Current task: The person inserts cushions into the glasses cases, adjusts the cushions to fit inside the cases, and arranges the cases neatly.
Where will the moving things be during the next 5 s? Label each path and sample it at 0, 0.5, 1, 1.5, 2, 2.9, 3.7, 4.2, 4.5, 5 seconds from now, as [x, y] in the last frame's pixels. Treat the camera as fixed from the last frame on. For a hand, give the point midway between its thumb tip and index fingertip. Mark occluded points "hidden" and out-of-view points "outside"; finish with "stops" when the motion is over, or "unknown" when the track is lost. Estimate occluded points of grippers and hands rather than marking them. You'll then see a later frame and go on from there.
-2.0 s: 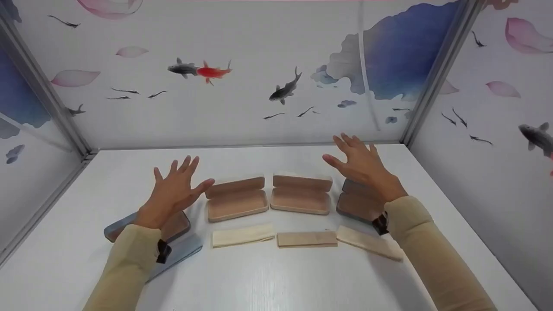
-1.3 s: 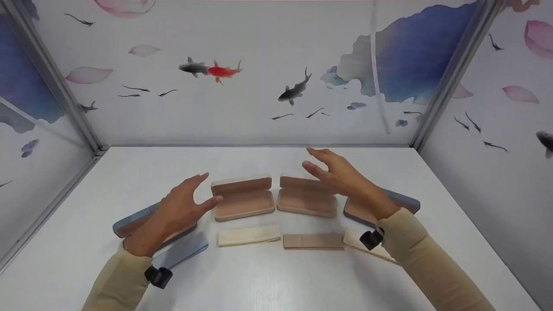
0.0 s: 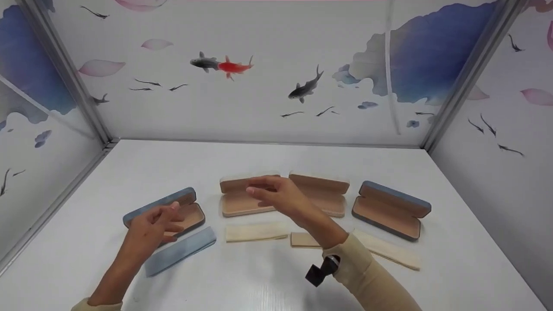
light blue folded cloth: [181, 251] [181, 251] [181, 251] [181, 251] [180, 252] [177, 251] [175, 242] [171, 234] [169, 230] [166, 225]
left hand: [186, 207] [163, 221] [149, 245] [152, 255] [155, 260] [152, 259] [152, 246] [150, 241] [147, 239] [144, 234]
right hand: [253, 187] [239, 203] [224, 216] [215, 224] [211, 229] [211, 234] [207, 224] [206, 214] [203, 210] [200, 204]

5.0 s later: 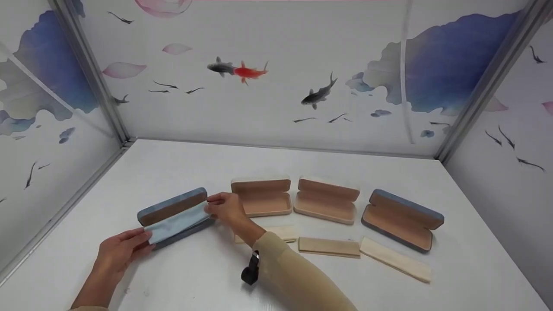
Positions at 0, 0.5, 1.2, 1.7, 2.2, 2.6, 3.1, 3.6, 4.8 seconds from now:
left hand: [156, 231] [156, 230] [156, 233] [154, 233] [142, 228] [145, 215] [151, 216] [154, 220] [155, 224]
right hand: [211, 205] [211, 206] [211, 208] [212, 208] [216, 197] [210, 190] [211, 190] [208, 193] [207, 200]

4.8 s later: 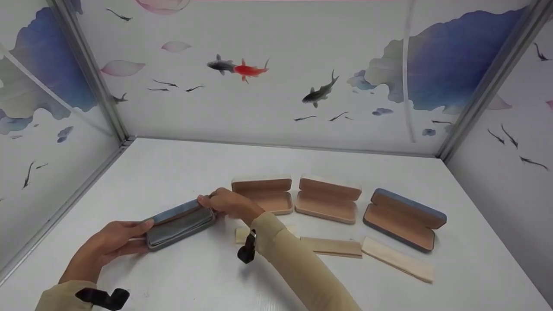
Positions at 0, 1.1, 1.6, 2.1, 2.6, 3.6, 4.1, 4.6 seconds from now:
left hand: [155, 224] [154, 228] [156, 231] [158, 233] [158, 233] [149, 218] [172, 200] [203, 189]
right hand: [207, 200] [210, 209] [209, 205] [211, 206] [211, 205] [215, 202] [230, 191] [261, 190]

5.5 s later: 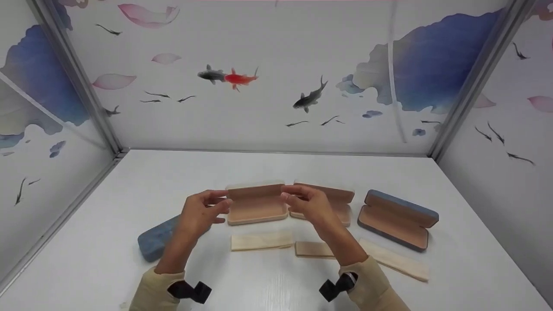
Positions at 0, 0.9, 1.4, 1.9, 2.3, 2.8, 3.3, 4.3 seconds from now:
cream folded cloth: [262, 240] [262, 240] [262, 240] [262, 241] [262, 242] [263, 239] [263, 228] [260, 213]
left hand: [235, 198] [240, 218] [244, 232] [244, 236] [244, 240] [245, 236] [247, 224] [239, 213]
right hand: [286, 193] [292, 214] [288, 224] [288, 230] [288, 234] [291, 231] [290, 223] [290, 205]

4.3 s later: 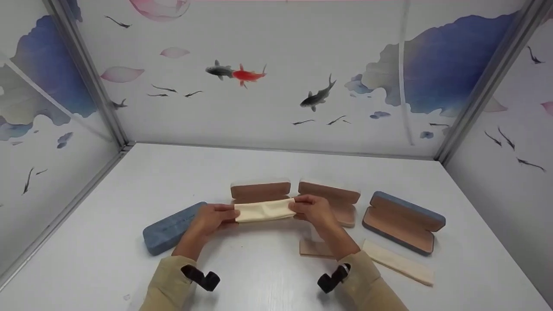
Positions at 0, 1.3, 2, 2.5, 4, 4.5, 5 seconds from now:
left hand: [243, 210] [240, 204] [240, 205] [240, 206] [232, 188] stops
right hand: [295, 203] [289, 196] [289, 199] [289, 199] [295, 185] [292, 187] [282, 189]

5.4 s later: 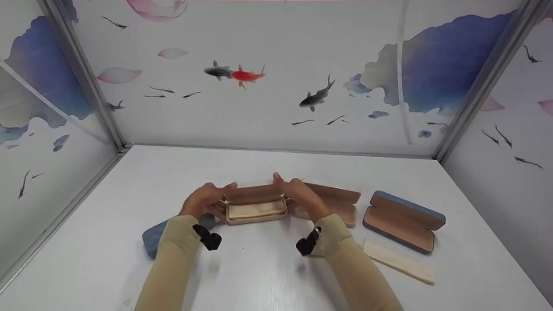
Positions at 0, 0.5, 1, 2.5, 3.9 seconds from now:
left hand: [236, 192] [237, 195] [238, 196] [242, 199] [239, 207]
right hand: [286, 179] [279, 182] [278, 190] [281, 191] [282, 203]

